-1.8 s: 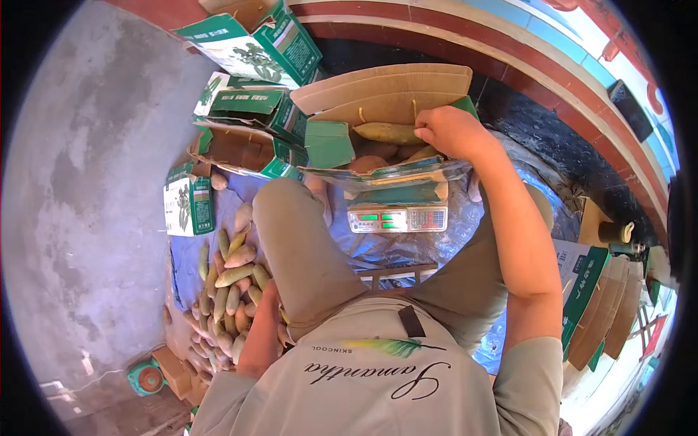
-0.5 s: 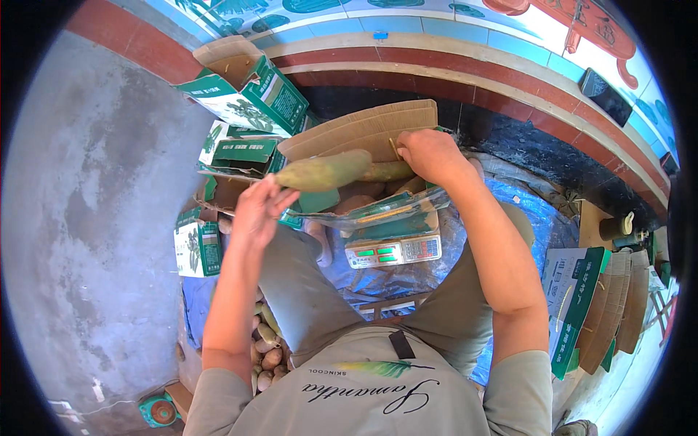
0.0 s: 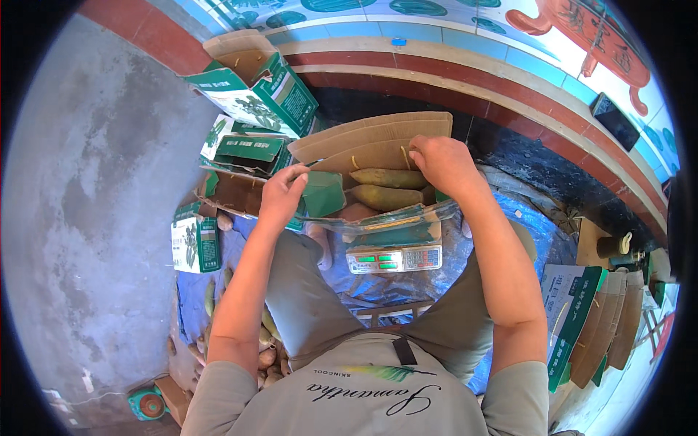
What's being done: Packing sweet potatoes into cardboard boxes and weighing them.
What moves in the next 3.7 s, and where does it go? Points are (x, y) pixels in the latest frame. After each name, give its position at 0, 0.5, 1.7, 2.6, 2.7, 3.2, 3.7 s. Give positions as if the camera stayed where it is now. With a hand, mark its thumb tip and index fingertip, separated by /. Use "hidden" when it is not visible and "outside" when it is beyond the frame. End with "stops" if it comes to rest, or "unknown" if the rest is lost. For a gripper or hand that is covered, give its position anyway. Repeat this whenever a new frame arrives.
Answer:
green and white cardboard box: (376, 180) (369, 185) (368, 172) (472, 203) (499, 229) (535, 327) (532, 315)
left hand: (307, 177)/(309, 170) (293, 179)/(296, 176) (350, 218)/(343, 214) (418, 201)/(412, 201) (451, 216)/(445, 214) (502, 254)/(503, 248) (360, 176)/(363, 180)
right hand: (416, 154)/(422, 153) (406, 157)/(407, 152) (405, 126)/(401, 107) (518, 217)/(521, 219) (537, 248)/(539, 251) (558, 338)/(559, 343) (573, 301)/(576, 306)

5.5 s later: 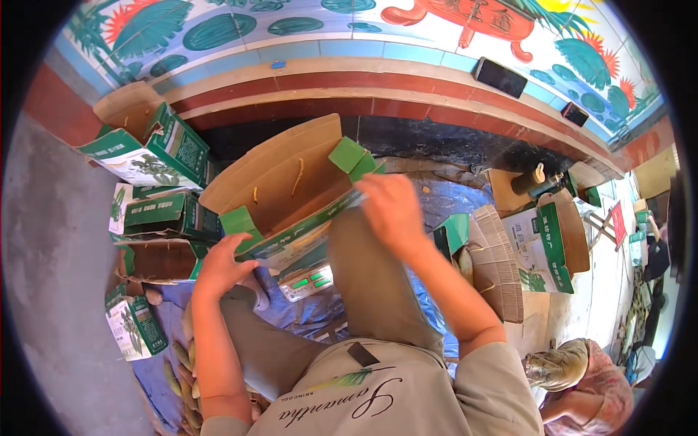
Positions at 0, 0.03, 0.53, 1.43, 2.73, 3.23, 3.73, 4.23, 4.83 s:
green and white cardboard box: (478, 265) (478, 265) (464, 276) (498, 287) hidden hidden hidden hidden hidden
left hand: (256, 266)/(251, 237) (258, 266)/(253, 239) (268, 254)/(266, 245) (264, 243)/(264, 238) (290, 245)/(287, 246) (301, 247)/(293, 246) (313, 220)/(296, 219) (283, 214)/(271, 206) (213, 321)/(208, 320)
right hand: (363, 210)/(357, 191) (388, 200)/(384, 182) (497, 243)/(507, 241) (543, 274)/(548, 275) (341, 224)/(333, 214) (345, 218)/(343, 213) (345, 216)/(342, 209) (342, 223)/(337, 211) (333, 220)/(338, 207)

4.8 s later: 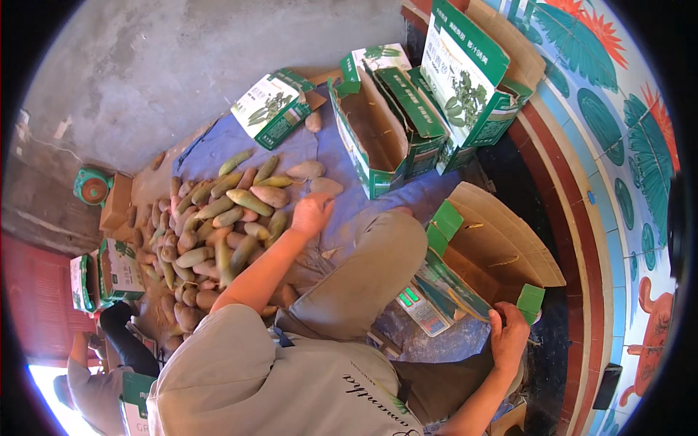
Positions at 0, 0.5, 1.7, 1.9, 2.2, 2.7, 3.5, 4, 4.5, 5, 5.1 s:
green and white cardboard box: (485, 262) (480, 259) (482, 258) (486, 259) (484, 258) (487, 260) (493, 264) (498, 267) (500, 268) (489, 266) (488, 261)
large brown sweet potato: hidden hidden (280, 274) (283, 272) (287, 274) (289, 249) (468, 217) (464, 250) (466, 253) hidden hidden
left hand: (335, 205)/(333, 199) (297, 259)/(292, 252) (274, 273)/(267, 251) (279, 276)/(271, 250) (291, 285)/(284, 259) (299, 262)/(284, 239) (456, 227)/(461, 186) (454, 267)/(471, 240) (460, 273)/(468, 242) (488, 257)/(495, 249) (504, 249)/(511, 241)
right hand: (495, 310)/(503, 307) (498, 306)/(505, 305) (504, 299)/(509, 301) (505, 299)/(510, 302) (502, 300)/(507, 302) (488, 309)/(499, 309) (478, 307)/(487, 305) (475, 301)/(482, 300) (478, 301)/(483, 304) (487, 305)/(489, 306) (488, 308)/(491, 308)

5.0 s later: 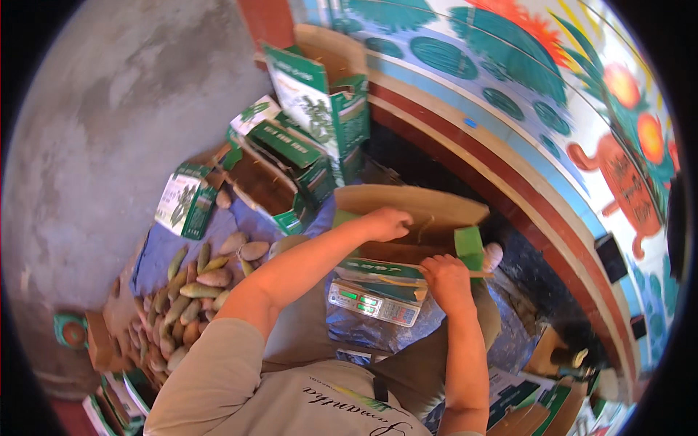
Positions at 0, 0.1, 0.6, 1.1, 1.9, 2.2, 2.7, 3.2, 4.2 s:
green and white cardboard box: (406, 240) (402, 236) (396, 237) (391, 236) (395, 231) (394, 231) (390, 235) (396, 235) (397, 234)
long green sweet potato: (217, 322) (217, 322) (217, 322) (217, 322) (217, 322) (219, 321) (232, 296) (235, 212) hidden
pale green sweet potato: (250, 352) (250, 352) (250, 352) (250, 352) (215, 332) (237, 293) stops
left hand: (406, 234)/(410, 223) (410, 218)/(415, 209) (262, 251)/(260, 249) (258, 343)/(254, 335) (256, 340)/(239, 343) (258, 332)/(254, 337) (248, 306)/(254, 310) (232, 250)/(240, 248) (330, 193)/(336, 190)

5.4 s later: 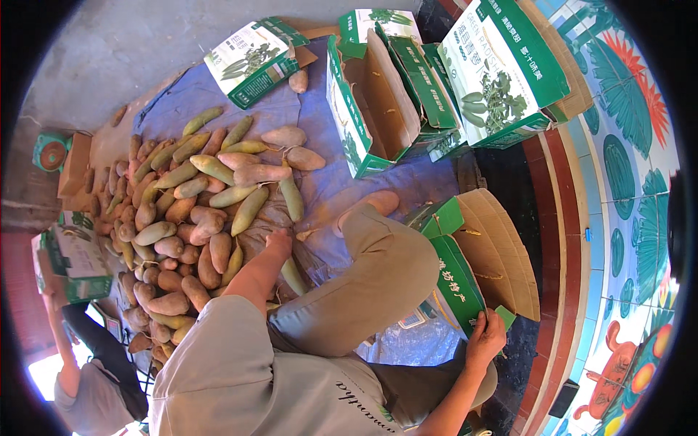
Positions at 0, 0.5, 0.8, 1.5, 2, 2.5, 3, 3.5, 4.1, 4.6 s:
pale green sweet potato: (292, 275) (292, 275) (292, 275) (308, 310) (452, 243) (519, 311) hidden hidden hidden hidden
left hand: (284, 255)/(288, 241) (286, 270)/(285, 261) (269, 272)/(267, 268) (277, 237)/(274, 242) (333, 122)/(343, 128) (505, 247)/(512, 251) (479, 264)/(481, 263) (358, 181)/(360, 176) (266, 254)/(263, 252) (256, 282)/(259, 270)
right hand: (486, 314)/(488, 311) (485, 312)/(487, 312) (482, 312)/(484, 312) (475, 310)/(477, 314) (472, 311)/(476, 315) (475, 311)/(478, 314) (476, 311)/(479, 313) (476, 312)/(480, 314) (482, 317)/(485, 315) (485, 314)/(488, 312)

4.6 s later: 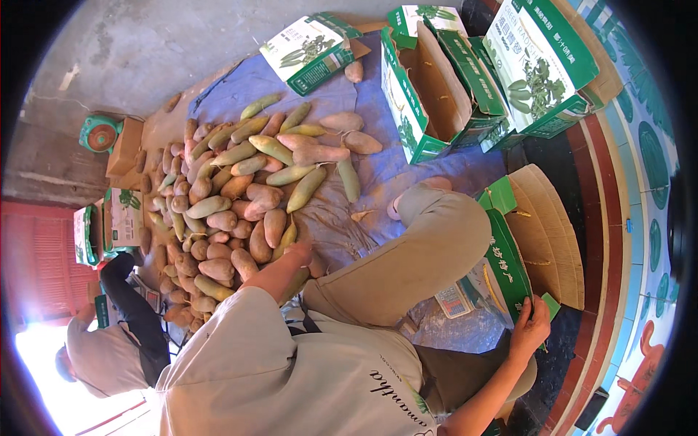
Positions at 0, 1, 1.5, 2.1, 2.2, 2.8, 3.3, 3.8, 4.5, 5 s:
reddish-brown sweet potato: (316, 264) (316, 264) (325, 263) (384, 166) (415, 149) (533, 276) hidden hidden hidden hidden
yellow-green sweet potato: hidden (281, 265) (281, 265) (281, 265) (281, 265) hidden hidden hidden (276, 267) (306, 257)
left hand: (307, 260)/(311, 250) (312, 273)/(307, 253) (328, 281)/(324, 270) (383, 175)/(370, 172) (409, 162)/(396, 154) (535, 256)/(542, 242) (388, 176)/(388, 171) (321, 269)/(326, 260) (309, 280)/(312, 257) (315, 273)/(307, 256)

